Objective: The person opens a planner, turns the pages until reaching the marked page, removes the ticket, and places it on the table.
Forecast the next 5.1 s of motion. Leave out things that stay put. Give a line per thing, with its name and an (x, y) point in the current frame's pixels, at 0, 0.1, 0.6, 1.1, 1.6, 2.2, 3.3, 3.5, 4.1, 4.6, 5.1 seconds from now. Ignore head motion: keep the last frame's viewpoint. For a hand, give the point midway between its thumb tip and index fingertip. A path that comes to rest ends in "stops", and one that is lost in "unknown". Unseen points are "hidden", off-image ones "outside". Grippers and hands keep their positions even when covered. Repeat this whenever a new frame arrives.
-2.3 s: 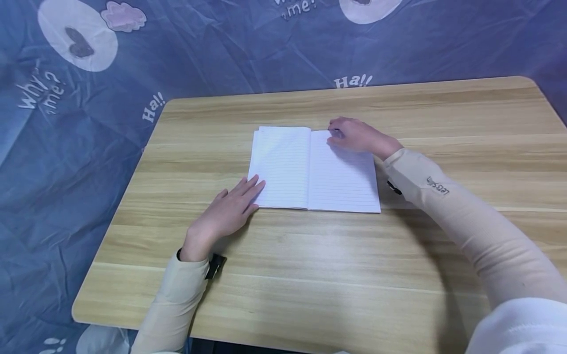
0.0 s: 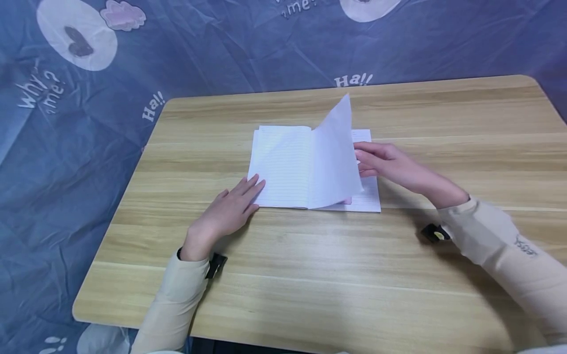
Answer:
pink paper ticket: (346, 201) (346, 201) (346, 201) (346, 201) (346, 201) (330, 170) (351, 167) (365, 166) (407, 168) stops
right hand: (357, 150) (351, 151) (324, 170) (310, 185) (309, 189) (353, 131) (371, 133) (386, 132) (428, 132) (430, 132) (405, 158)

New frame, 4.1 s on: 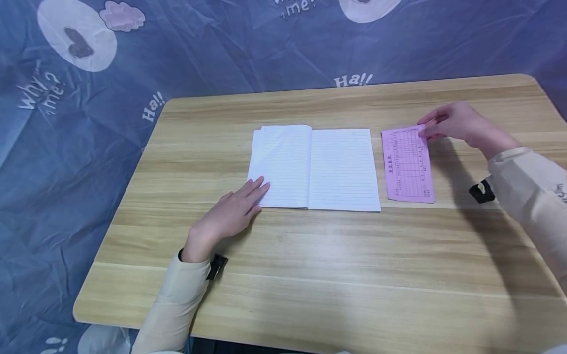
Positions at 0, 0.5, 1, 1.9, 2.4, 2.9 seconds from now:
right hand: (428, 129) (430, 128) (406, 154) (370, 211) (370, 211) (346, 169)

